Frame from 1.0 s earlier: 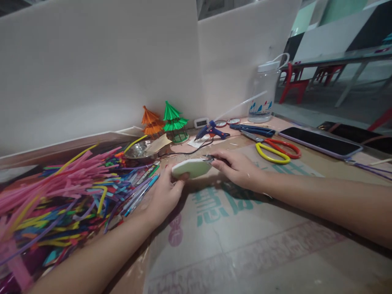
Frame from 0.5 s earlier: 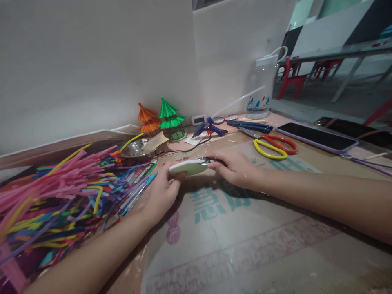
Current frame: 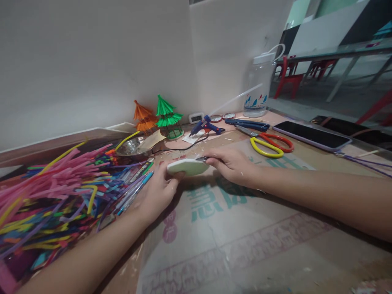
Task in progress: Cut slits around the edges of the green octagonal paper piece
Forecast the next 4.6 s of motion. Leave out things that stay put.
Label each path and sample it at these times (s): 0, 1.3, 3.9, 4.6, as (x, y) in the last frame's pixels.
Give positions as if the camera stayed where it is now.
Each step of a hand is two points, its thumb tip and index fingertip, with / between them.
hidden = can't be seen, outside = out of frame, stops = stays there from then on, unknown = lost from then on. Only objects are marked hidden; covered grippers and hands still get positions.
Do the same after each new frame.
light green octagonal paper piece: (187, 167) (189, 168) (160, 153) (164, 154)
small metal thread snips: (205, 159) (204, 159) (180, 159) (226, 151)
left hand: (180, 173)/(180, 164) (182, 175)/(186, 169) (158, 155)/(155, 147) (160, 155)/(159, 148)
right hand: (205, 160)/(200, 162) (204, 164)/(198, 163) (178, 166)/(190, 184) (226, 147)/(242, 158)

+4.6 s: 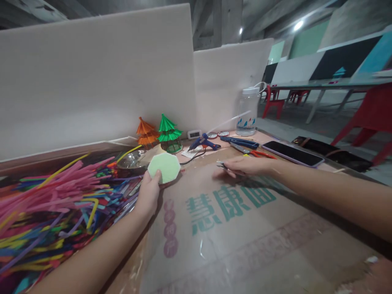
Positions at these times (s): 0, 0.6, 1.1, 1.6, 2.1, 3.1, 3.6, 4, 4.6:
light green octagonal paper piece: (164, 167) (167, 167) (167, 169) (183, 185) (183, 185) (176, 187) (163, 189) (160, 183) (165, 182)
small metal thread snips: (222, 166) (222, 174) (234, 168) (189, 149) (193, 156) (204, 177) (189, 203) (160, 205) (244, 186)
left hand: (162, 168)/(160, 162) (164, 169)/(163, 162) (165, 168)/(164, 163) (194, 169)/(190, 147) (260, 181)/(255, 157) (182, 189)/(177, 169) (167, 181)/(168, 179) (164, 172)/(166, 175) (170, 173)/(162, 176)
right hand: (223, 162)/(237, 173) (212, 172)/(230, 193) (233, 170)/(248, 188) (189, 148)/(187, 152) (192, 128)/(187, 136) (205, 183)/(216, 193) (192, 198)/(205, 205) (164, 213)/(174, 221) (253, 190)/(266, 201)

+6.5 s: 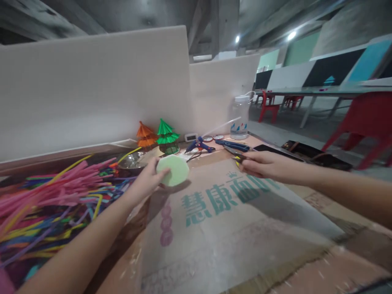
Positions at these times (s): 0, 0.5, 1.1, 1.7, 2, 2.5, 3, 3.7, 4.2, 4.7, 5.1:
light green octagonal paper piece: (173, 171) (182, 180) (181, 182) (180, 183) (180, 183) (180, 182) (180, 184) (185, 185) (182, 182) stops
small metal thread snips: (239, 158) (199, 169) (200, 171) (198, 177) (198, 177) (200, 173) (196, 177) (204, 177) (197, 174) (197, 177) (198, 174)
left hand: (171, 168)/(165, 165) (177, 185)/(177, 180) (175, 187)/(178, 183) (174, 186)/(178, 182) (175, 186)/(178, 183) (175, 185)/(176, 183) (175, 187)/(179, 183) (181, 187)/(178, 180) (176, 186)/(174, 181) (175, 188)/(172, 186) (174, 187)/(170, 184)
right hand: (239, 167)/(244, 174) (191, 172)/(191, 175) (201, 173)/(196, 171) (200, 178)/(195, 177) (199, 179)/(194, 178) (201, 175)/(195, 174) (199, 179)/(194, 176) (199, 181)/(196, 181) (200, 174)/(192, 172) (199, 177)/(195, 179) (201, 175)/(195, 175)

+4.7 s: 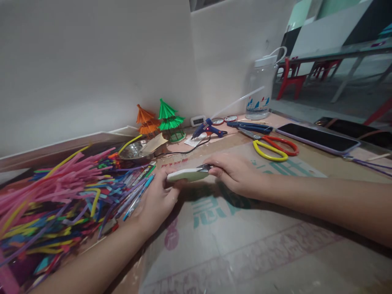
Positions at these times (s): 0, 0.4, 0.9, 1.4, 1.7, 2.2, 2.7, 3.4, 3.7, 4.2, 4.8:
small metal thread snips: (206, 167) (208, 164) (205, 169) (208, 165) (207, 155) (207, 160) (207, 163) (205, 162) (206, 162) (204, 165) (212, 164)
left hand: (181, 180)/(176, 177) (179, 179)/(175, 175) (180, 179)/(177, 176) (180, 178)/(177, 175) (180, 176)/(175, 166) (182, 180)/(178, 168) (184, 183)/(180, 169) (185, 184)/(180, 169) (185, 183)/(181, 169) (185, 184)/(181, 172) (183, 180)/(183, 172)
right hand: (208, 168)/(204, 170) (211, 166)/(204, 164) (208, 169)/(203, 169) (210, 168)/(203, 165) (211, 158)/(205, 159) (210, 162)/(203, 159) (210, 164)/(203, 163) (209, 164)/(199, 160) (210, 163)/(200, 160) (205, 167)/(197, 161) (210, 170)/(202, 162)

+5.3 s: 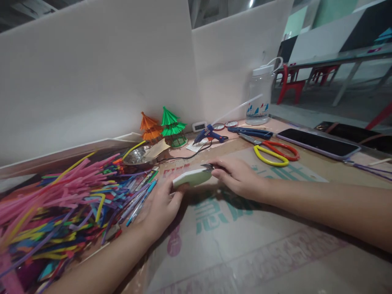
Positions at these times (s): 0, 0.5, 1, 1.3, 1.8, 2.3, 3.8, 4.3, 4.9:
light green octagonal paper piece: (192, 177) (191, 179) (191, 180) (191, 177) (192, 179) (193, 180) (197, 179) (197, 186) (196, 186)
small metal thread snips: (209, 167) (207, 174) (206, 176) (209, 170) (207, 173) (207, 174) (221, 167) (218, 174) (218, 176)
left hand: (183, 185)/(187, 174) (183, 184)/(188, 180) (183, 184)/(188, 180) (182, 183)/(187, 178) (180, 187)/(188, 178) (182, 188)/(190, 180) (188, 180)/(190, 178) (177, 165)/(182, 173) (182, 171)/(183, 176)
right hand: (210, 170)/(204, 167) (209, 176)/(205, 174) (209, 176)/(206, 177) (209, 174)/(206, 171) (210, 176)/(205, 173) (209, 177)/(204, 174) (211, 171)/(213, 177) (213, 178)/(212, 182) (214, 179)/(210, 182)

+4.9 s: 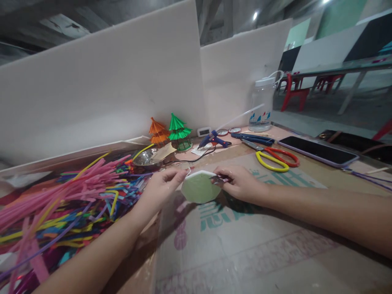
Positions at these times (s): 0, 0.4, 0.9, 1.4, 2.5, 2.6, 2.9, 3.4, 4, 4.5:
light green octagonal paper piece: (201, 187) (201, 187) (202, 184) (196, 178) (197, 182) (196, 179) (195, 180) (195, 180) (196, 183) (195, 177)
small metal thread snips: (221, 179) (221, 180) (224, 173) (214, 169) (211, 176) (212, 172) (211, 174) (210, 176) (210, 178) (215, 171)
left hand: (189, 172)/(189, 177) (182, 165)/(181, 172) (190, 176)/(179, 158) (191, 184)/(191, 175) (191, 187)/(190, 186) (190, 185)/(190, 181) (188, 184)/(189, 181) (189, 185)/(190, 184) (190, 187)/(194, 184) (191, 183)/(190, 177)
right hand: (218, 181)/(214, 184) (218, 182)/(214, 184) (215, 177)/(217, 180) (218, 169)/(209, 168) (215, 175)/(210, 177) (216, 171)/(210, 172) (215, 174)/(209, 174) (214, 177)/(207, 176) (213, 179)/(208, 178) (217, 173)/(210, 168)

